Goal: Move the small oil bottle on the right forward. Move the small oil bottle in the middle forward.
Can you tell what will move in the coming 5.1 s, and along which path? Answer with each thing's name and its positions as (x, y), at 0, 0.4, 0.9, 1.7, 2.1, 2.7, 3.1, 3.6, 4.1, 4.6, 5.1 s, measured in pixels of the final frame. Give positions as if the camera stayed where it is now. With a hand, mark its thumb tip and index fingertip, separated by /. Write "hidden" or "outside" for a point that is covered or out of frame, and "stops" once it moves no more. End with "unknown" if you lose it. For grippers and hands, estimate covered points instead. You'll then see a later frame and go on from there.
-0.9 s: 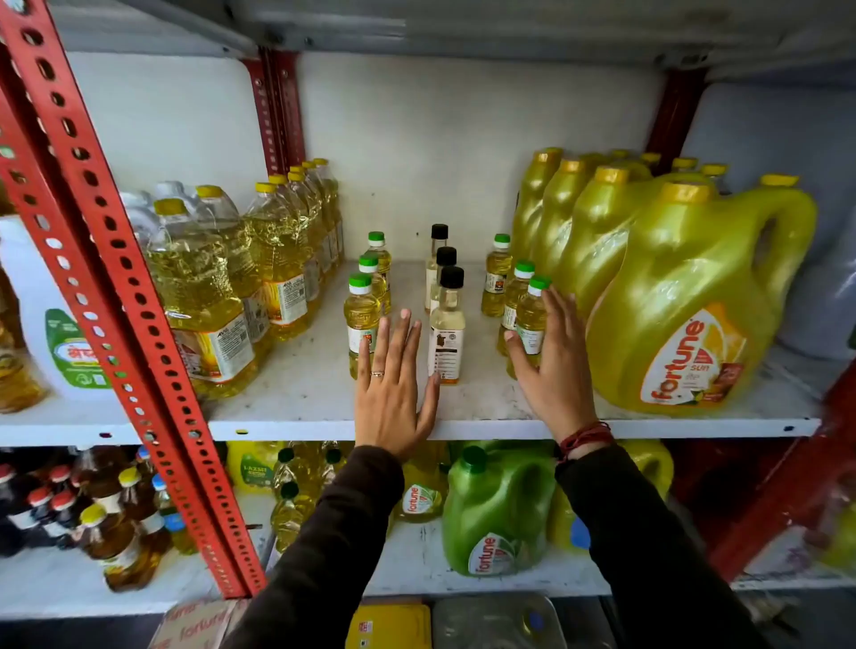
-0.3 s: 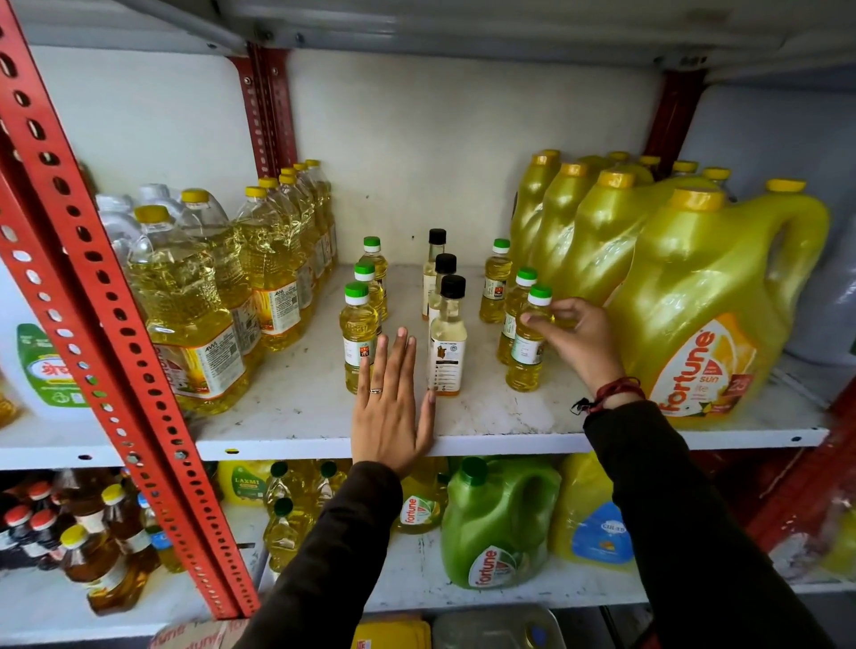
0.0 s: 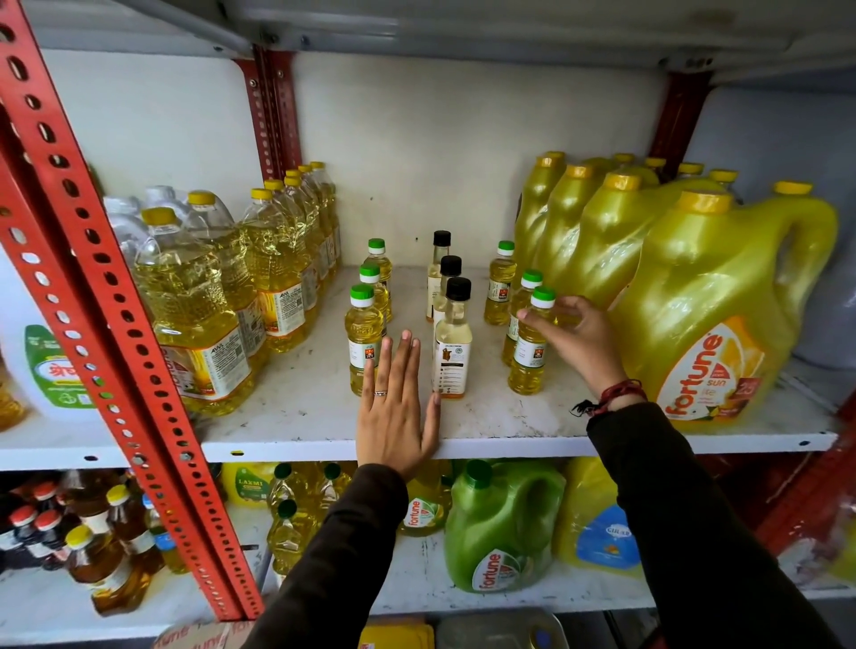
small green-capped oil bottle: (532, 344) (536, 344) (536, 344) (544, 355) (562, 374) (566, 379) (558, 374) stops
small black-capped oil bottle: (453, 343) (453, 343) (453, 343) (453, 343) (453, 343) (453, 343) (453, 343) (451, 342) (456, 342) (453, 346) (459, 368)
right hand: (520, 313)/(547, 301) (522, 315)/(550, 307) (529, 318)/(545, 308) (532, 327)/(551, 315) (550, 344)/(571, 329) (553, 348)/(575, 333) (523, 311)/(544, 281) (452, 327)/(458, 313) (440, 321)/(467, 309) (447, 320)/(457, 319) (453, 341)/(467, 342)

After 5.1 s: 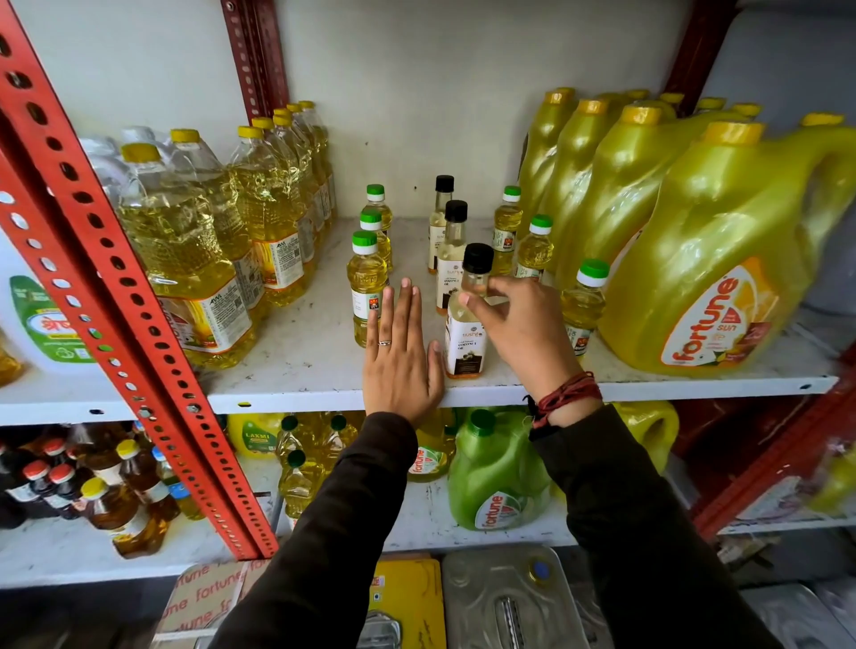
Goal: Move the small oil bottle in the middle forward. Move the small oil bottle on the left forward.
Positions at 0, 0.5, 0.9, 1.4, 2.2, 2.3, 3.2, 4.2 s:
small green-capped oil bottle: (366, 289) (366, 289) (366, 289) (366, 289) (363, 294) (364, 293) (367, 292) (362, 327)
left hand: (432, 337)/(407, 287) (434, 338)/(407, 288) (434, 338)/(407, 288) (417, 340)/(391, 287) (328, 342)/(302, 290) stops
right hand: (462, 288)/(475, 290) (463, 292)/(474, 290) (463, 292)/(476, 288) (461, 277)/(503, 241) (346, 266)/(367, 261) (340, 266)/(375, 261) (347, 272)/(368, 259) (336, 301)/(366, 287)

